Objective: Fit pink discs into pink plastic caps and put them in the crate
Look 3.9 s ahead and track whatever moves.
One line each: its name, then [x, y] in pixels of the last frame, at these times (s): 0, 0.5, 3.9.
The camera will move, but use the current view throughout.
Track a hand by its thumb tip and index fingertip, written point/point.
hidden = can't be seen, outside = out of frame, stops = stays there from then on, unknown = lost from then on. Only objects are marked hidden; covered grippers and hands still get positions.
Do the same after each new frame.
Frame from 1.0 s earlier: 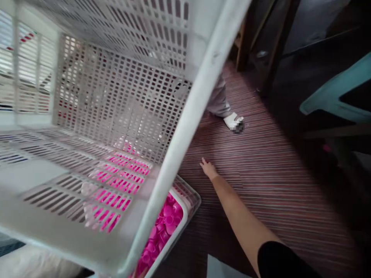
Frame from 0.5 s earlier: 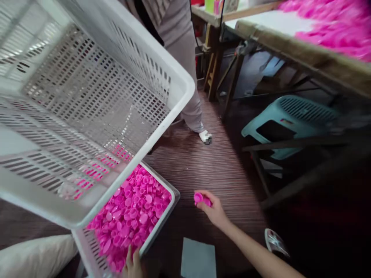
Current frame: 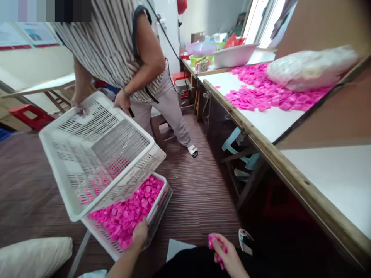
white crate filled with pink caps: [129, 214] [139, 215] [167, 217]
pink plastic cap: [215, 246] [211, 234] [240, 258]
left hand: [145, 224]/[146, 221] [178, 203]/[176, 202] unknown
right hand: [210, 236]/[205, 238] [207, 228]/[204, 232] [240, 238]/[244, 250]

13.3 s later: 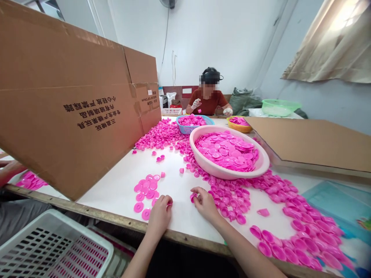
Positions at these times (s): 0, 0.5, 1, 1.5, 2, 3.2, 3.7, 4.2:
pink plastic cap: [194, 198] [189, 199] [188, 203] [188, 207] [190, 210] [192, 213] hidden hidden
pink disc: [169, 205] [169, 206] [186, 194] [188, 203] [190, 206] hidden hidden hidden
left hand: [169, 205]/[173, 205] [172, 204]/[171, 206] [188, 189]/[185, 187] [186, 197]/[186, 199] [187, 200]/[188, 204] [192, 190]/[192, 189] unknown
right hand: [197, 198]/[191, 194] [190, 201]/[185, 199] [189, 193]/[187, 189] [187, 200]/[187, 199] [188, 202]/[189, 206] [187, 203]/[190, 206] [238, 201]/[238, 190] [213, 196]/[220, 185]

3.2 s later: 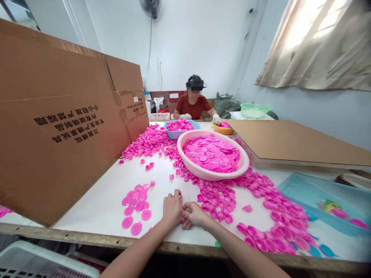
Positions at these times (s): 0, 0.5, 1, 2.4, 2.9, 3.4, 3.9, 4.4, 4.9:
pink plastic cap: [183, 219] hidden hidden hidden hidden outside stops
right hand: [177, 211]/[180, 213] [223, 202]/[223, 191] [201, 200]/[208, 188] unknown

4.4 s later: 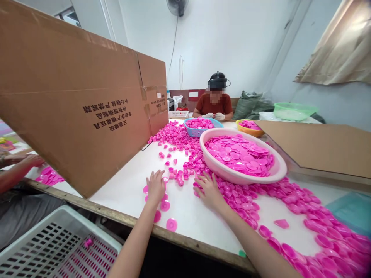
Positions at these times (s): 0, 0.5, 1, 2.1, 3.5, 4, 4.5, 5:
pink plastic cap: hidden [181, 187] [183, 203] [185, 205] hidden hidden hidden hidden
pink disc: [165, 205] [164, 205] [176, 197] hidden hidden hidden hidden hidden
pink plastic cap: hidden hidden hidden hidden hidden [195, 189] [196, 192] [188, 200]
left hand: [163, 180]/[166, 172] [165, 207]/[166, 199] [180, 197]/[180, 197] [184, 184]/[182, 185] [155, 195]/[153, 194] [162, 191]/[163, 190] [165, 190]/[166, 191] [165, 189]/[167, 192]
right hand: [195, 187]/[193, 179] [179, 188]/[177, 184] [186, 189]/[181, 192] [182, 200]/[183, 202] [197, 191]/[192, 185] [196, 190]/[193, 183] [196, 192]/[193, 191] [188, 197]/[185, 193]

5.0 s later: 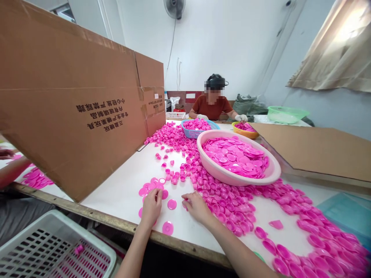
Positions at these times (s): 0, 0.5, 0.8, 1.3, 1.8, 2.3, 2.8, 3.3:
pink plastic cap: [185, 202] [185, 205] [186, 206] [188, 209] [188, 211] hidden hidden hidden
pink disc: [158, 196] [183, 200] [186, 203] hidden hidden hidden hidden hidden
pink plastic cap: hidden hidden hidden hidden hidden hidden [198, 187] [183, 203]
pink disc: [172, 204] [172, 204] [172, 204] [172, 204] [172, 204] [172, 204] [171, 202] [179, 197]
left hand: [162, 191]/[164, 194] [182, 195]/[182, 200] [183, 196]/[182, 201] [186, 190]/[185, 185] [187, 190]/[186, 190] [87, 226]/[81, 224] [171, 200]/[170, 198] [178, 195]/[178, 194]
right hand: [185, 199]/[182, 195] [186, 198]/[184, 195] [186, 201]/[186, 204] [186, 201]/[187, 202] [184, 203]/[183, 204] [196, 187]/[192, 183] [201, 188]/[195, 182] [189, 194]/[184, 191]

